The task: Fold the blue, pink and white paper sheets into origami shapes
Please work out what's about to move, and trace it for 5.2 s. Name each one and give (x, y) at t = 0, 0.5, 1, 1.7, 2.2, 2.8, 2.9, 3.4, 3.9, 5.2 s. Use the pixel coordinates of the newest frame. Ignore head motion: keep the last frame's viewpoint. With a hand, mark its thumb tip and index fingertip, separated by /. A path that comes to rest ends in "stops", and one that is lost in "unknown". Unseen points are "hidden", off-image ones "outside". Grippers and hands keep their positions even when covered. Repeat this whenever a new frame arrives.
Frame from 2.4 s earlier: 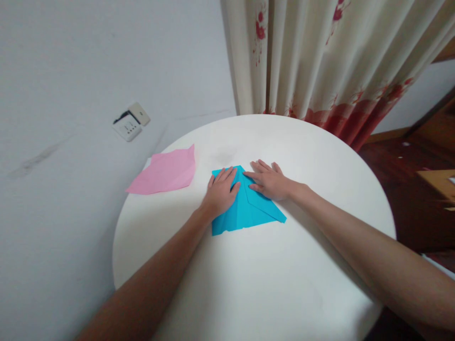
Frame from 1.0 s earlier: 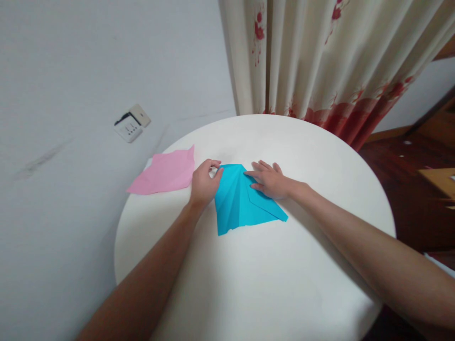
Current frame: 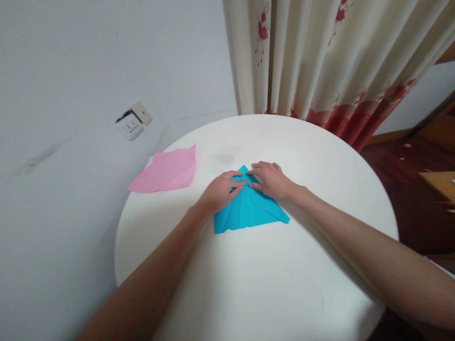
left hand: (243, 186)/(249, 184) (241, 186)/(246, 176) (242, 188)/(246, 180) (244, 187)/(246, 174) stops
right hand: (250, 185)/(246, 175) (249, 188)/(245, 178) (250, 188)/(246, 184) (248, 188)/(245, 188) stops

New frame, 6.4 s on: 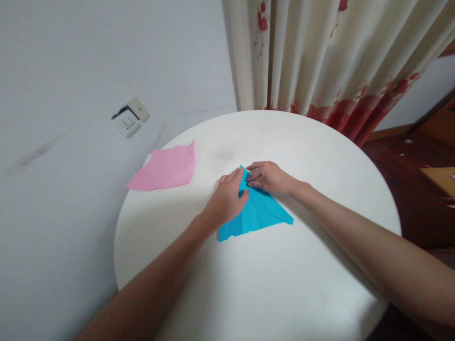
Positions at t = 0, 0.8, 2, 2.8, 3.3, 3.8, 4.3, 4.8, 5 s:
right hand: (250, 184)/(247, 186) (250, 183)/(247, 186) (251, 187)/(242, 175) stops

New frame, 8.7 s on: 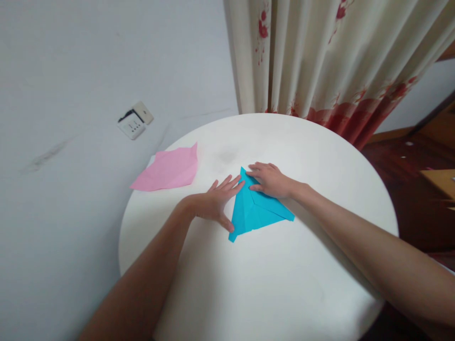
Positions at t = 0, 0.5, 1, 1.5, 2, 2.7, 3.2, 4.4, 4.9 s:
blue paper sheet: (256, 207) (256, 208) (258, 210) (257, 210) (257, 210) (255, 212) (254, 211) (282, 204) (279, 179)
left hand: (239, 232)/(246, 181) (248, 206)/(247, 178) (251, 209)/(252, 179) unknown
right hand: (250, 188)/(244, 176) (250, 189)/(244, 177) (258, 164)/(254, 164) (261, 161)/(258, 163) (258, 164)/(254, 166) (259, 164)/(256, 166) (254, 175)/(252, 174) (255, 184)/(249, 187) (247, 190)/(249, 184)

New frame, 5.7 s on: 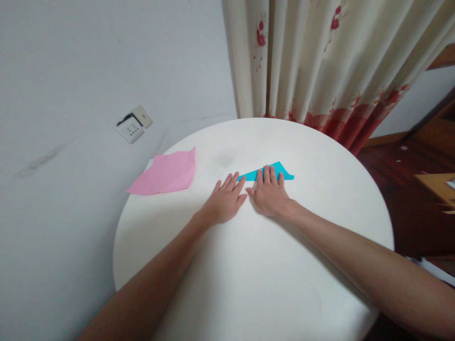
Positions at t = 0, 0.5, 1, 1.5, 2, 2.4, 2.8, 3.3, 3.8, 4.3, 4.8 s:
right hand: (249, 188)/(259, 171) (245, 189)/(241, 174) (261, 172)/(277, 159) (247, 185)/(245, 171) (246, 186)/(244, 172) unknown

